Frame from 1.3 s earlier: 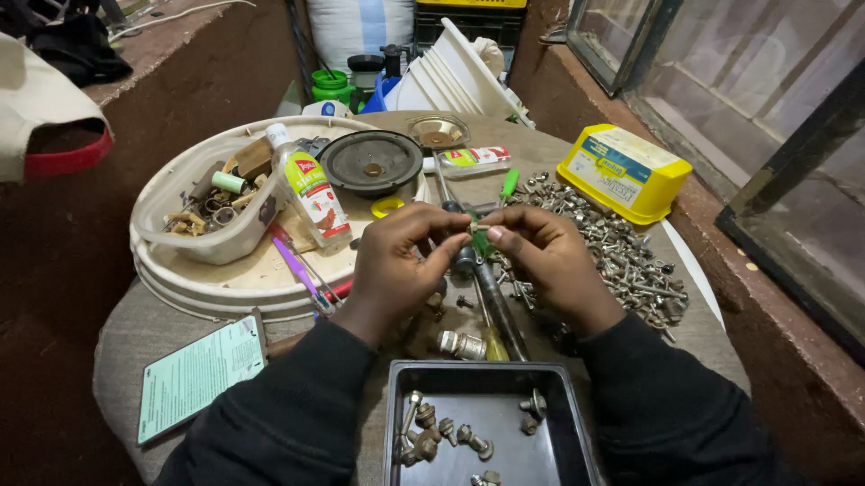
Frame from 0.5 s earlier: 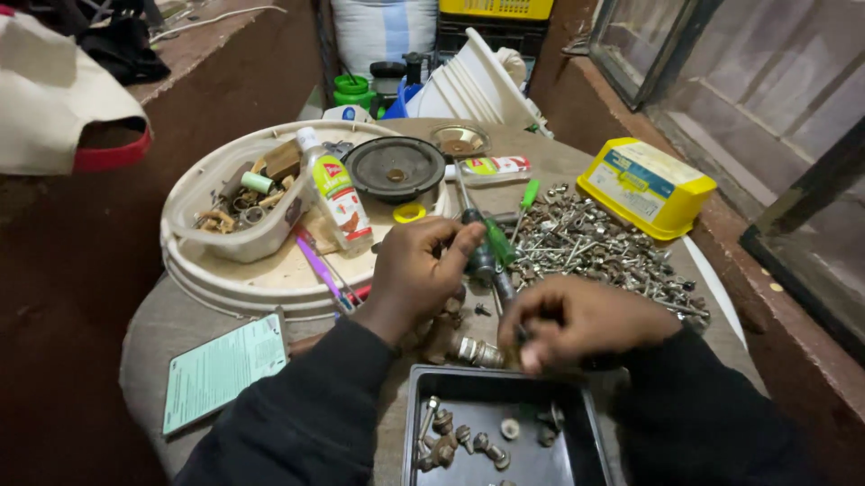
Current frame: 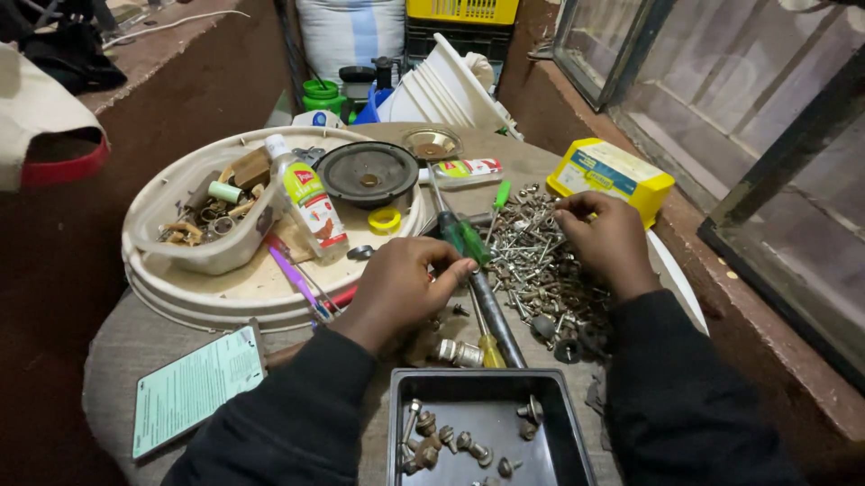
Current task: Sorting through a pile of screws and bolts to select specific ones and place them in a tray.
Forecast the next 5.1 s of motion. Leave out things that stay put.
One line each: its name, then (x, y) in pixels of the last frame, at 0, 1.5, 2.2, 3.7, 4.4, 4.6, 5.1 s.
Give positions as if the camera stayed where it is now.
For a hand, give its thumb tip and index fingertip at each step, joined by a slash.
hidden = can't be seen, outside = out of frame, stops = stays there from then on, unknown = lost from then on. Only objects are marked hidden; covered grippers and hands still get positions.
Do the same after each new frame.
right hand: (557, 215)/(559, 205) (598, 219)/(603, 220) (616, 229)/(618, 222) (597, 235)/(597, 228) (527, 232)/(524, 224) (533, 262)/(527, 257) (534, 282)/(532, 268)

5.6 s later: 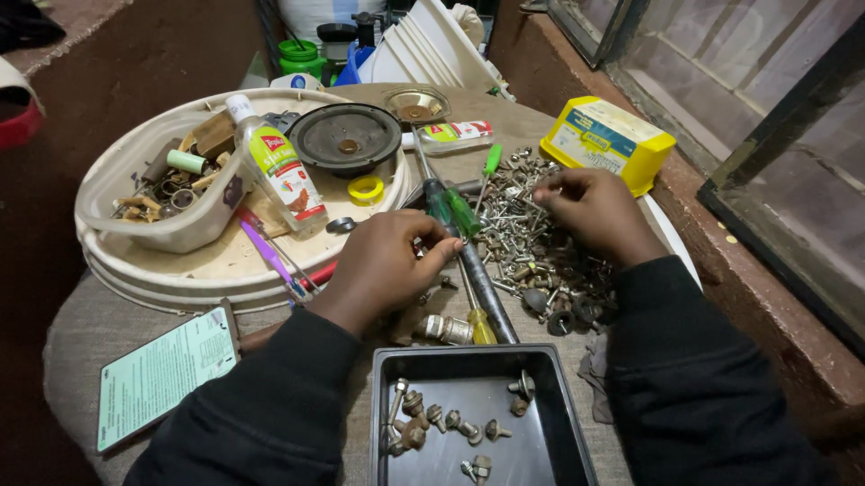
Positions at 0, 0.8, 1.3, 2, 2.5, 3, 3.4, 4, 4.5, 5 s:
left hand: (457, 239)/(448, 244) (456, 240)/(448, 243) (455, 241)/(448, 243) (456, 242)/(446, 246) (460, 245)/(445, 247) (454, 241)/(447, 246) (456, 242)/(447, 245) (458, 244)/(449, 245) (470, 254)/(468, 244) (468, 238)/(473, 232)
right hand: (535, 199)/(535, 191) (521, 267)/(517, 257) (526, 275)/(536, 264) (533, 211)/(532, 195) (548, 203)/(552, 199) (524, 275)/(514, 272) (512, 258)/(527, 257) (504, 242)/(514, 246) (493, 230)/(487, 221) (474, 234)/(473, 241)

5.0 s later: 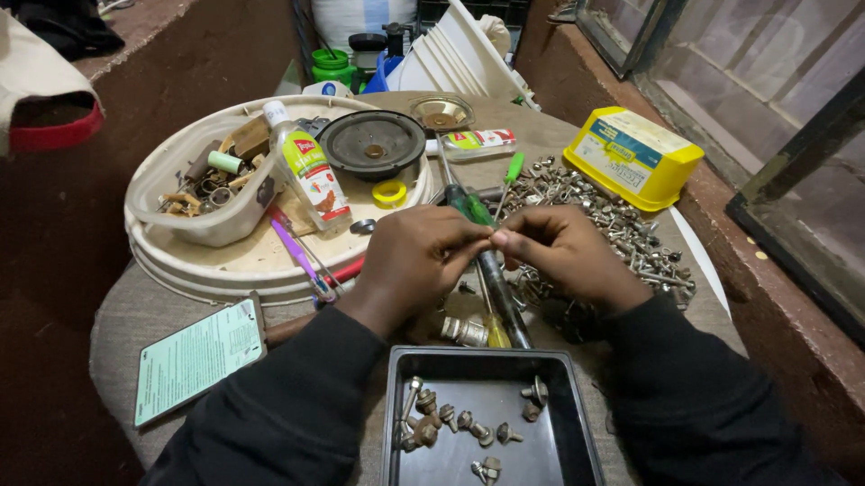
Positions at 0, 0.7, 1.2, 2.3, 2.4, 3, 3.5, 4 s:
left hand: (487, 243)/(493, 238) (491, 245)/(491, 235) (495, 247)/(497, 244) (489, 240)/(492, 237) (487, 238)/(490, 233) (470, 221)/(474, 212) (474, 234)/(481, 221) (460, 228)/(476, 215)
right hand: (493, 240)/(492, 247) (495, 235)/(491, 245) (497, 243)/(497, 244) (498, 236)/(493, 243) (495, 235)/(491, 237) (484, 299)/(481, 284) (475, 316)/(476, 307) (465, 305)/(458, 292)

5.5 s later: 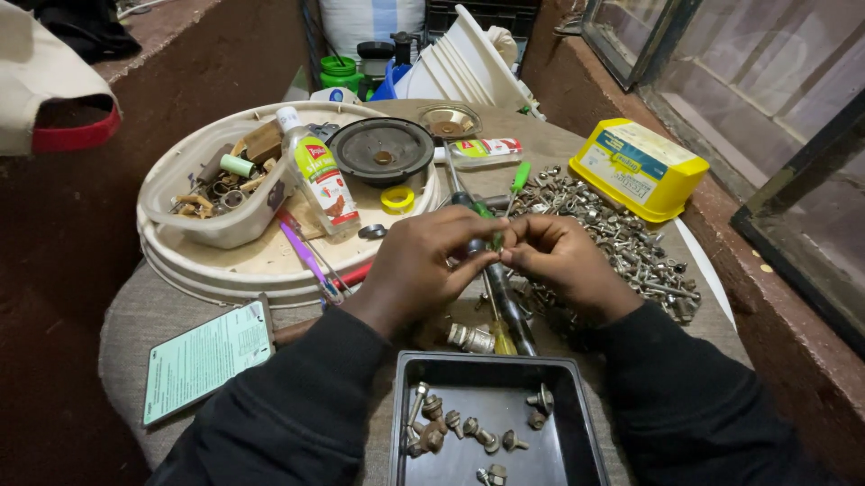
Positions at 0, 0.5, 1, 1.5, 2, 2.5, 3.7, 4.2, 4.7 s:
right hand: (495, 254)/(493, 248) (501, 256)/(502, 235) (499, 250)/(494, 233) (506, 238)/(492, 249) (501, 248)/(502, 235) (503, 237)/(497, 241) (505, 233)/(501, 258) (505, 236)/(503, 228) (507, 237)/(498, 246)

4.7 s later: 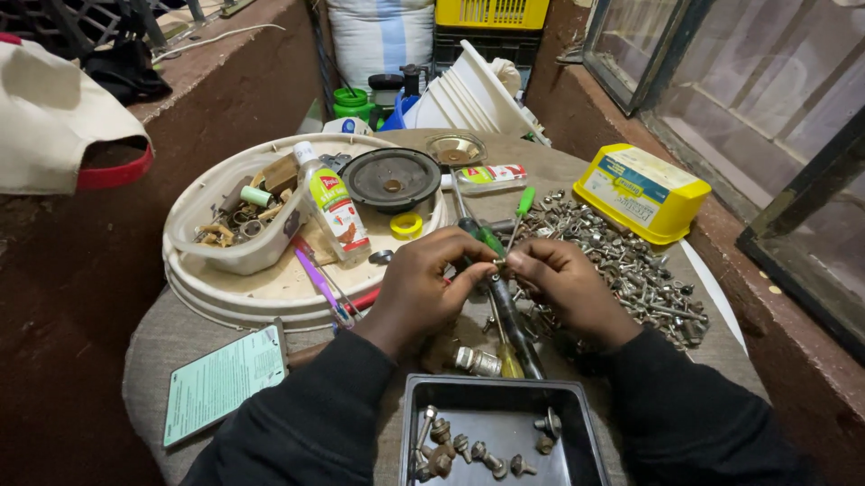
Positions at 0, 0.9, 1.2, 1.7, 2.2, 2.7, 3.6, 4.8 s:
right hand: (511, 262)/(503, 270) (506, 269)/(508, 250) (499, 271)/(498, 254) (508, 277)/(510, 249) (506, 253)/(498, 249) stops

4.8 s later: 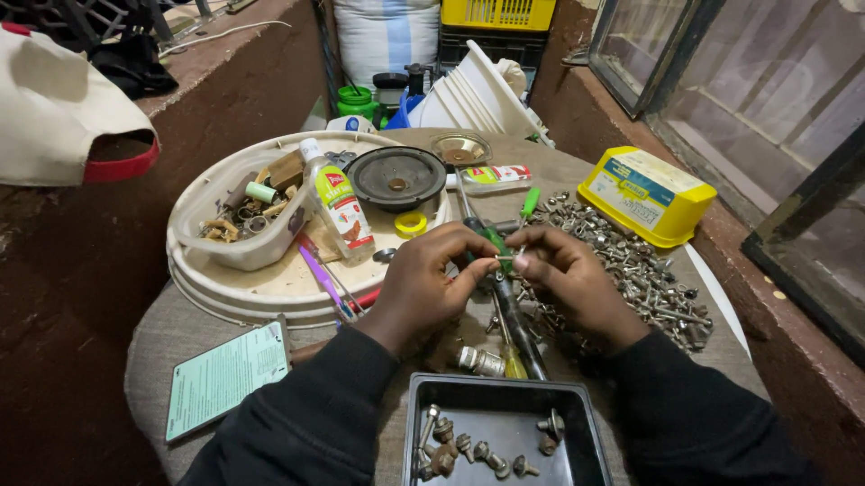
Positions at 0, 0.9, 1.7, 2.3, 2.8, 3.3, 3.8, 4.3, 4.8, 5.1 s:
thin silver screw: (506, 258) (505, 260) (507, 257) (506, 259) (503, 255) (504, 252) (503, 253) (500, 249) (492, 240) (492, 242)
left hand: (495, 258)/(497, 252) (495, 258)/(496, 252) (494, 254)/(498, 249) (493, 256)/(496, 250) (491, 251)/(493, 246) (489, 251)/(490, 246) (489, 252)/(490, 245) (487, 246)/(486, 239) stops
right hand: (514, 261)/(507, 245) (520, 258)/(512, 273) (522, 252)/(513, 266) (509, 266)/(506, 252) (510, 257)/(503, 249) (511, 269)/(509, 236) (516, 265)/(510, 239) (522, 253)/(519, 237) (477, 334)/(474, 315) (530, 286)/(507, 276)

